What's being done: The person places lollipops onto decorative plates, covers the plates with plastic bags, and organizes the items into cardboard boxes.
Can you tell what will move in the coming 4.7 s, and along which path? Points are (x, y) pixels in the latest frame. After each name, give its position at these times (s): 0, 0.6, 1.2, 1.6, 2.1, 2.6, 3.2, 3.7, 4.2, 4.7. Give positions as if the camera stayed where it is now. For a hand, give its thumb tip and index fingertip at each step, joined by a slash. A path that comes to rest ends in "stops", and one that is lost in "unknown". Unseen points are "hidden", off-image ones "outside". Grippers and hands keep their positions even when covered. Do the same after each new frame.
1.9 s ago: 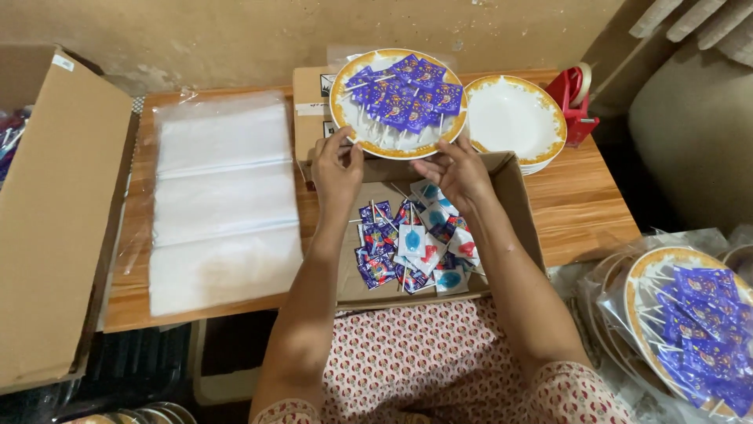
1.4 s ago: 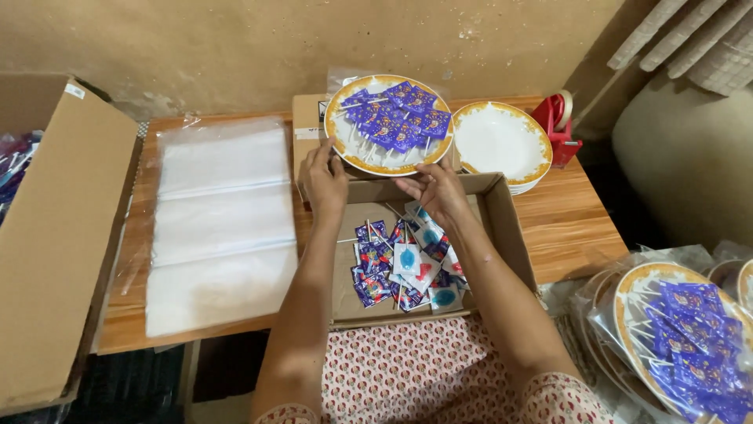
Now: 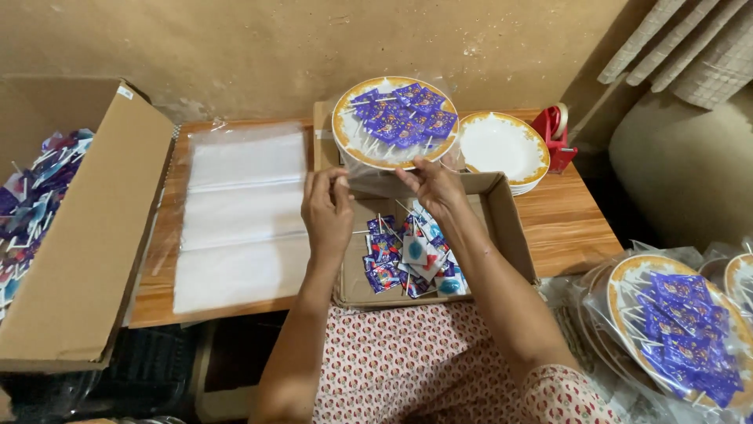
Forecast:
gold-rimmed plate of purple lollipops: (395, 122) (392, 137) (389, 120) (393, 127) (393, 127) (393, 127) (393, 127) (393, 127) (396, 136) (398, 139)
clear plastic bag: (393, 132) (393, 148) (391, 148) (392, 155) (401, 163) (403, 163) (401, 162) stops
left hand: (340, 179)/(347, 173) (365, 175)/(384, 171) (363, 204)/(379, 200) (364, 213)/(350, 185) (359, 236)/(355, 210) (355, 240)/(368, 234) (357, 250)/(365, 244) (341, 157)/(327, 141) (356, 165)/(344, 153) (353, 134)/(345, 133)
right hand: (419, 161)/(437, 143) (413, 173)/(428, 154) (405, 157)/(413, 142) (412, 209)/(413, 191) (452, 219)/(451, 201) (491, 220)/(471, 213) (485, 223)/(470, 218) (473, 178)/(480, 149) (458, 153)/(463, 134) (455, 142)/(462, 133)

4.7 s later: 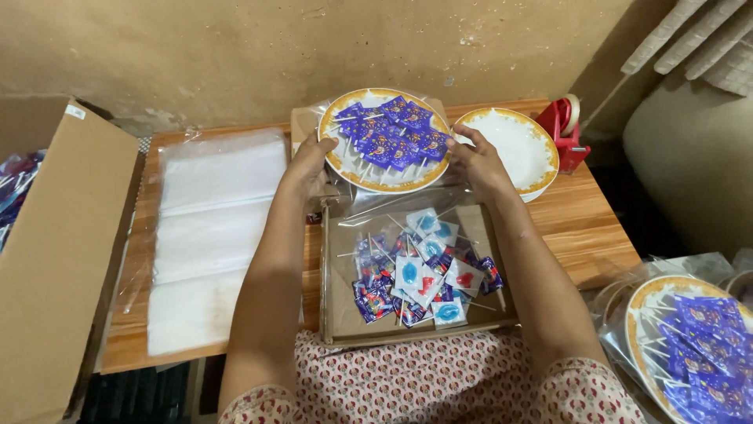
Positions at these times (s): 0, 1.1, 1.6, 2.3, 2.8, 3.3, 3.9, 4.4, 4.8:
gold-rimmed plate of purple lollipops: (385, 140) (465, 167) (489, 197) (615, 267) outside outside outside outside outside
clear plastic bag: (388, 159) (465, 174) (489, 204) (617, 278) outside outside outside outside outside
left hand: (336, 135)/(328, 132) (397, 161)/(390, 155) (396, 188)/(427, 189) (575, 237)/(585, 238) outside outside outside outside (752, 324)/outside
right hand: (448, 141)/(456, 129) (535, 160)/(482, 148) (624, 188)/(549, 172) outside outside outside outside outside outside

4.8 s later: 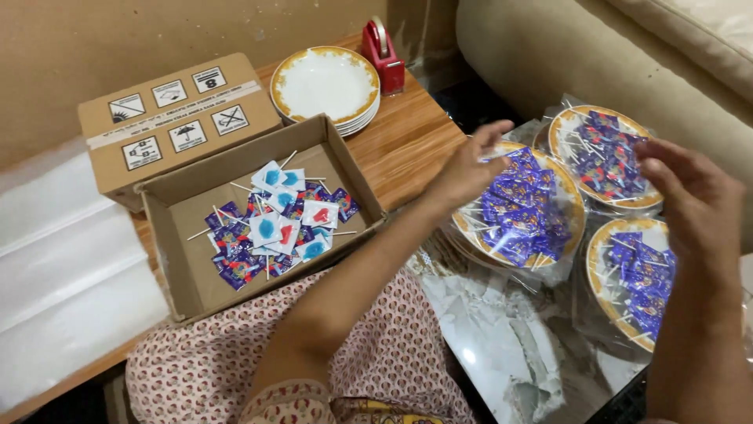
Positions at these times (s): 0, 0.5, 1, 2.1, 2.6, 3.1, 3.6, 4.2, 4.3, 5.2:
empty gold-rimmed white plate: (325, 86) (325, 86) (329, 81) (286, 18) (202, 88) (200, 100) (169, 103) stops
clear plastic bag: (68, 271) (68, 271) (68, 271) (68, 271) (68, 271) (68, 271) (68, 271) (57, 253) (61, 253) (29, 242)
left hand: (508, 162)/(509, 123) (311, 88)/(307, 73) (313, 89)/(304, 79) (226, 50)/(193, 37) (154, 123)/(128, 115) (153, 136)/(128, 125) (35, 261)/(22, 240) (63, 296)/(60, 291) (53, 291)/(58, 288) outside
right hand: (650, 167)/(656, 144) (376, 97)/(372, 75) (361, 97)/(384, 85) (341, 29)/(359, 14) (258, 82)/(272, 67) (253, 96)/(271, 77) (82, 169)/(56, 153) (126, 267)/(115, 250) (117, 254)/(116, 247) (50, 215)/(80, 209)

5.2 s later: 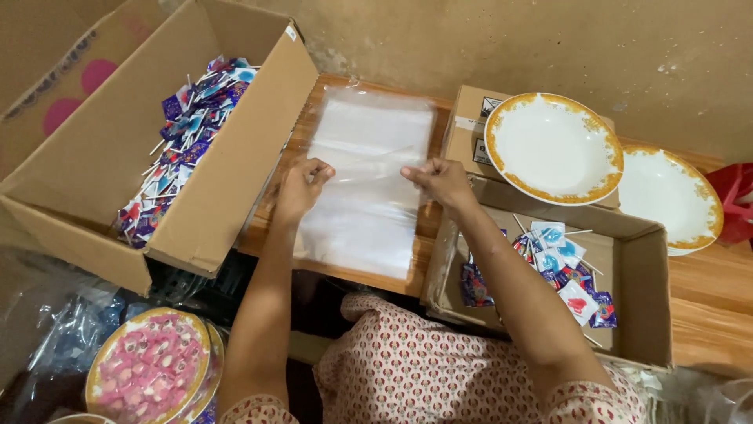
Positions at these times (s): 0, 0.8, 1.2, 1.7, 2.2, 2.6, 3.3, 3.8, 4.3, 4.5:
clear plastic bag: (366, 174) (393, 132) (523, 10) (543, 128) (541, 145) (546, 156) (547, 155) (550, 153) (557, 152) (559, 151)
left hand: (332, 173)/(330, 175) (368, 97)/(360, 98) (442, 28)/outside (486, 118)/(476, 106) (474, 138)/(471, 134) (485, 168)/(479, 164) (484, 162)/(478, 155) (487, 157)/(486, 158) (509, 162)/(505, 165) (507, 162)/(504, 163)
right hand: (406, 174)/(420, 181) (452, 81)/(446, 87) (682, 4)/outside (620, 163)/(620, 164) (597, 186)/(595, 182) (612, 212)/(613, 200) (612, 192)/(609, 220) (606, 194)/(604, 216) (536, 191)/(557, 177) (578, 194)/(581, 187)

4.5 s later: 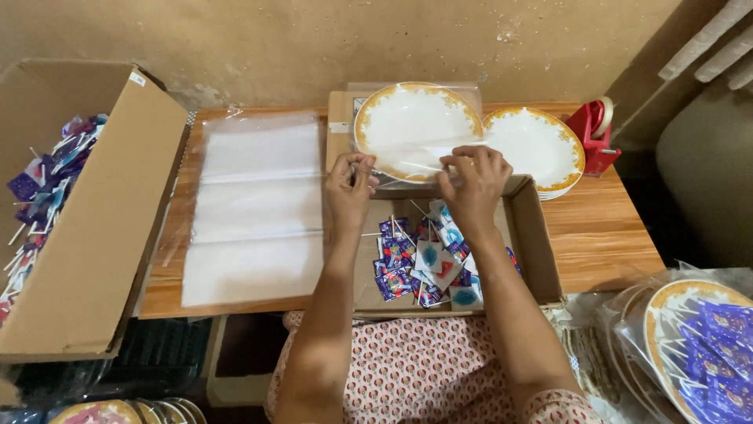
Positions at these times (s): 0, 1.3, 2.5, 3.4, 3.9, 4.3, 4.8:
empty gold-rimmed white plate: (418, 132) (418, 132) (433, 139) (434, 209) (424, 170) (416, 158) (424, 149)
clear plastic bag: (416, 133) (415, 131) (407, 131) (395, 123) (395, 111) (395, 111) hidden
left hand: (370, 156)/(369, 158) (353, 172)/(373, 170) (365, 164)/(352, 130) (364, 168)/(361, 137) (355, 160)/(356, 156) (359, 162)/(349, 153) (362, 176)/(362, 150)
right hand: (443, 168)/(442, 161) (487, 149)/(473, 149) (480, 154)/(485, 153) (491, 170)/(477, 141) (493, 161)/(490, 138) (480, 163)/(489, 142) (481, 158)/(483, 139)

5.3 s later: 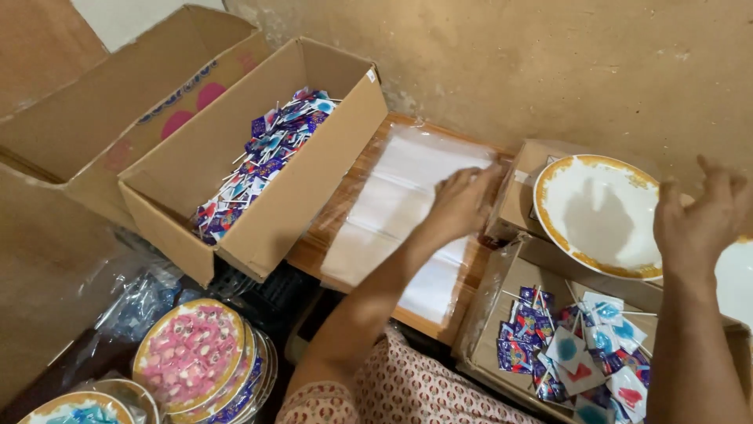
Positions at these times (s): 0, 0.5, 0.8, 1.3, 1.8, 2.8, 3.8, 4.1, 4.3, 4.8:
long cardboard box of lollipops: (261, 159) (261, 159) (270, 160) (271, 160) (270, 134) (384, 213) (378, 224) stops
left hand: (481, 206)/(500, 162) (195, 155)/(173, 128) (165, 164)/(151, 154) (186, 148)/(176, 138) (168, 108)/(154, 95) (295, 179)/(293, 170) (373, 185)/(372, 152) (392, 200)/(380, 153) (389, 201)/(380, 150) (399, 206)/(392, 155)
right hand: (676, 184)/(701, 160) (398, 130)/(406, 125) (317, 124)/(349, 131) (313, 143)/(342, 134) (335, 132)/(342, 120) (446, 187)/(461, 173) (417, 148)/(412, 133) (409, 184)/(402, 142) (420, 188)/(424, 140) (423, 206)/(430, 160)

